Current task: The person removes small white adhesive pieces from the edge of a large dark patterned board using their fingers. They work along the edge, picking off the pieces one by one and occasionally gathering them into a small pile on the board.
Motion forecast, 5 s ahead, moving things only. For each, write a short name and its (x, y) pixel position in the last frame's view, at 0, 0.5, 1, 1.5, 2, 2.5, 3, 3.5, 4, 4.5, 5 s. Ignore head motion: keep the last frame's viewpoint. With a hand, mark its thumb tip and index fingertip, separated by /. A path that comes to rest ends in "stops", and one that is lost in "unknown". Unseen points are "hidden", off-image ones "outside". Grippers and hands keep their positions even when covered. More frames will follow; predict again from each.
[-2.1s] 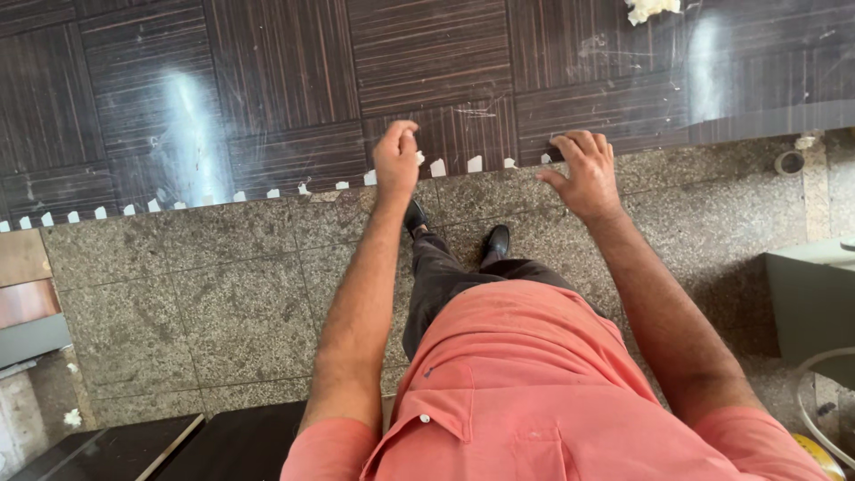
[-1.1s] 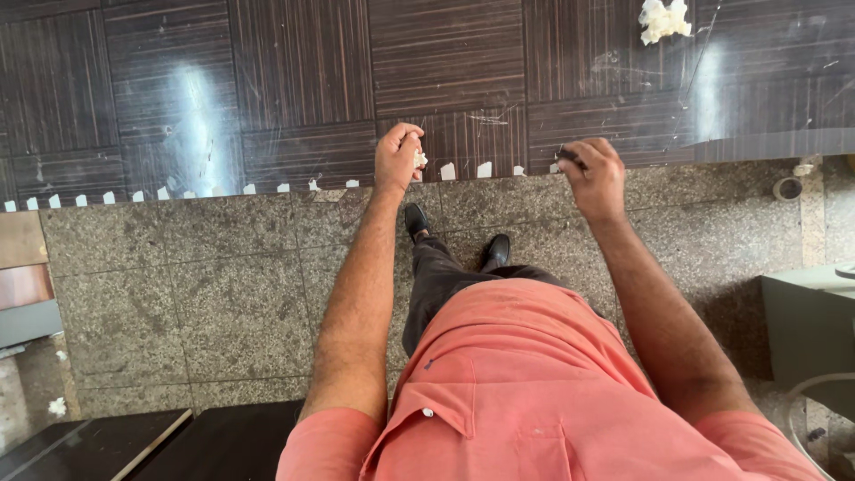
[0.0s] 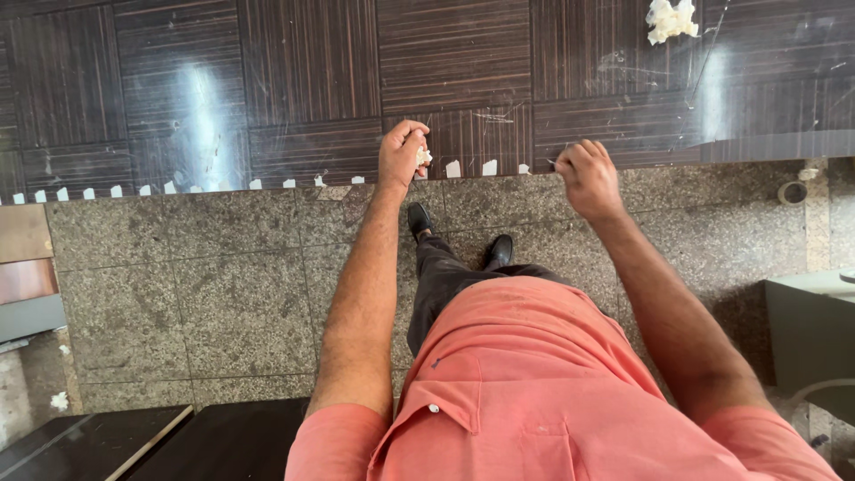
crumpled wad of white tape: (423, 156) (448, 186) (470, 218) (477, 219) (486, 189) (435, 124) (431, 119) (419, 111) (414, 119) (424, 119) (426, 111)
small dark scraper blade: (554, 163) (543, 157) (531, 152) (505, 208) (548, 182) (592, 154) (594, 154) (582, 157) (572, 158) (602, 165) (577, 157)
white tape piece: hidden (544, 166) (522, 182) (498, 201) hidden hidden hidden hidden hidden hidden hidden
left hand: (419, 131)/(428, 132) (459, 159)/(462, 162) (485, 196)/(486, 200) (491, 189)/(499, 193) (495, 171)/(506, 173) (432, 112)/(438, 110) (429, 108)/(434, 106) (412, 99)/(419, 98) (410, 104)/(419, 106) (420, 106)/(426, 105) (421, 101)/(427, 102)
right hand: (557, 159)/(562, 163) (552, 182)/(544, 185) (541, 162)/(542, 157) (512, 218)/(509, 206) (552, 167)/(557, 159) (569, 170)/(594, 143) (572, 169)/(595, 145) (559, 171)/(583, 148) (575, 154)/(581, 150) (587, 157)/(588, 157) (563, 171)/(581, 150)

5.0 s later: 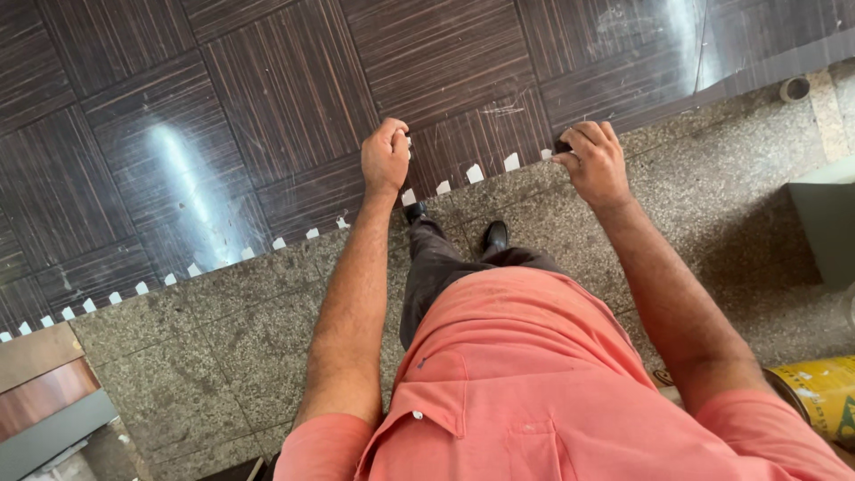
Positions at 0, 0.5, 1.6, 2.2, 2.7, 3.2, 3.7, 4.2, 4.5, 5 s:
crumpled wad of white tape: (407, 142) (404, 148) (403, 148) (402, 152) (402, 148) (403, 144) (404, 147) (396, 155) (448, 148) (400, 173)
small dark scraper blade: (562, 147) (559, 150) (562, 146) (568, 151) (551, 140) (552, 138) (563, 139) (590, 141) (542, 137) hidden
white tape piece: (546, 154) (546, 154) (546, 154) (546, 154) (546, 154) (546, 154) (546, 154) (546, 154) (546, 154) (512, 157)
left hand: (400, 134)/(406, 133) (396, 131)/(402, 129) (394, 134)/(400, 131) (393, 135)/(399, 133) (393, 136)/(399, 134) (392, 134)/(398, 132) (396, 135)/(402, 133) (399, 132)/(407, 132) (465, 143)/(466, 135) (408, 162)/(414, 155)
right hand: (553, 163)/(564, 139) (553, 154)/(561, 138) (547, 161)/(562, 135) (555, 154)/(560, 138) (561, 139)/(565, 140) (562, 137)/(566, 136) (570, 144)/(573, 134) (569, 143)/(571, 140) (552, 142)/(550, 139) (523, 147)/(520, 138)

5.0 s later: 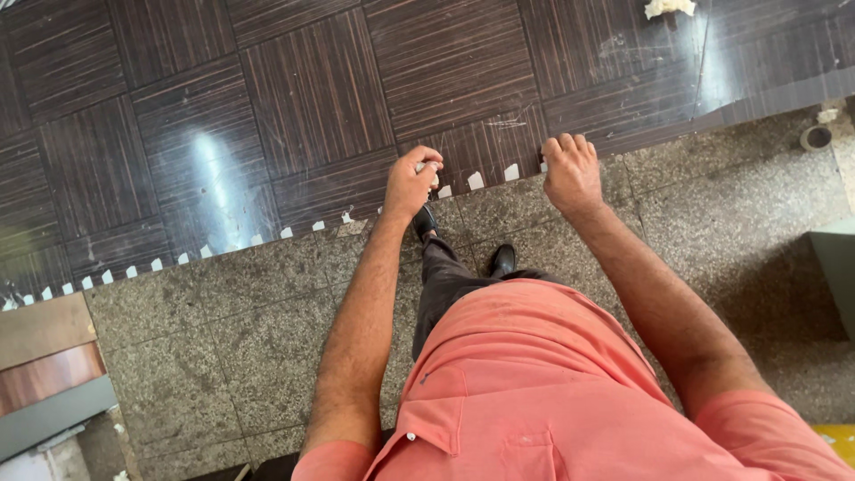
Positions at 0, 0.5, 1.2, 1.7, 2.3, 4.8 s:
crumpled wad of white tape: (429, 174) (330, 171) (441, 185) (420, 206) (438, 193) (446, 181)
left hand: (438, 163)/(444, 158) (314, 156)/(297, 146) (444, 171)/(452, 174) (425, 185)/(434, 184) (447, 175)/(453, 167) (458, 155)/(459, 158)
right hand: (553, 159)/(551, 151) (536, 141)/(538, 135) (506, 155)/(510, 145) (497, 172)/(495, 157) (491, 167)/(494, 154) (496, 142)/(497, 129)

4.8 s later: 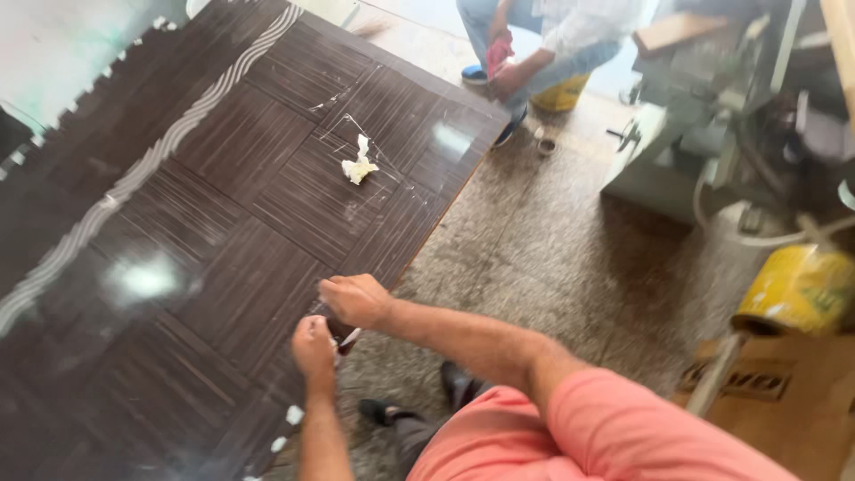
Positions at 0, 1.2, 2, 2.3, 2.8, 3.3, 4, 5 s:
crumpled wad of white tape: (333, 342) hidden (288, 347) (302, 357) (310, 342) (295, 331) (256, 353) (263, 350)
white tape piece: (331, 330) (331, 330) (331, 330) (331, 330) (331, 330) (331, 330) (331, 330) (372, 298)
left hand: (326, 316)/(331, 316) (395, 350)/(397, 350) (272, 341)/(275, 333) (288, 344)/(295, 338) (301, 330)/(310, 323) (280, 322)/(285, 315) (239, 344)/(247, 337) (246, 340)/(254, 334)
right hand: (337, 292)/(330, 284) (404, 337)/(403, 334) (361, 299)/(354, 291) (357, 295)/(358, 292) (365, 281)/(369, 277) (366, 272)/(368, 271) (353, 284)/(355, 279) (395, 307)/(392, 309)

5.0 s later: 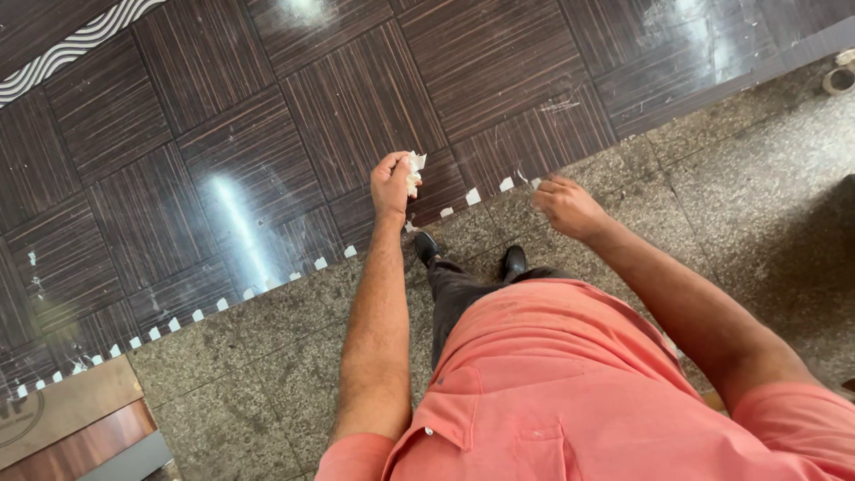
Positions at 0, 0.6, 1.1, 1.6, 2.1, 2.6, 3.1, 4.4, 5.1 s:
crumpled wad of white tape: (414, 172) (492, 193) (473, 106) (423, 163) (465, 170) (472, 173) (465, 167) stops
small dark scraper blade: hidden hidden hidden (545, 162) (588, 168) (592, 177) (594, 160) hidden (581, 178)
left hand: (406, 154)/(414, 153) (487, 154)/(504, 162) (463, 97)/(471, 103) (413, 157)/(415, 150) (460, 162)/(463, 159) (465, 164)/(469, 161) (458, 159)/(462, 157) stops
right hand: (547, 204)/(541, 204) (503, 175)/(504, 167) (497, 71)/(490, 84) (527, 180)/(542, 146) (573, 186)/(585, 156) (580, 188)/(587, 162) (583, 169)/(590, 156) (585, 175)/(586, 173) (569, 190)/(576, 169)

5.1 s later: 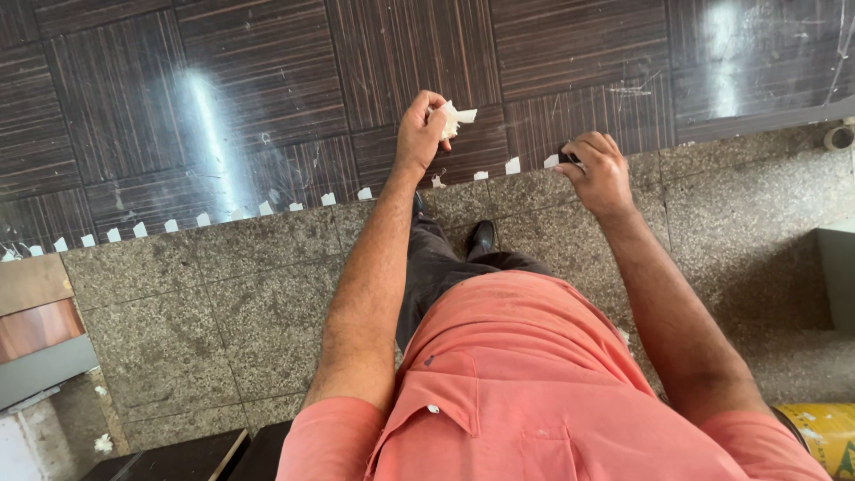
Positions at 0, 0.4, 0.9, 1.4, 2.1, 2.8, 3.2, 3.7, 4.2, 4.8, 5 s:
crumpled wad of white tape: (449, 120) (450, 119) (449, 119) (447, 120) (418, 128) (418, 131) (432, 132) (450, 120) stops
small dark scraper blade: (569, 158) (568, 158) (568, 155) (567, 152) hidden hidden hidden (556, 147) (546, 153) (546, 154) (525, 163)
left hand: (443, 110)/(447, 108) (444, 110)/(448, 108) (442, 111)/(447, 108) (437, 112)/(442, 108) (412, 115)/(416, 113) (415, 117)/(418, 115) (427, 123)/(431, 118) (442, 110)/(447, 110) stops
right hand: (554, 168)/(567, 147) (554, 169)/(567, 151) (575, 141)/(577, 147) (572, 147)/(575, 146) (536, 155)/(540, 148) (542, 147)/(549, 144) (537, 164)/(540, 153) (563, 146)/(564, 149) (553, 153)/(554, 154) (539, 163)/(545, 154) (529, 160)/(532, 163)

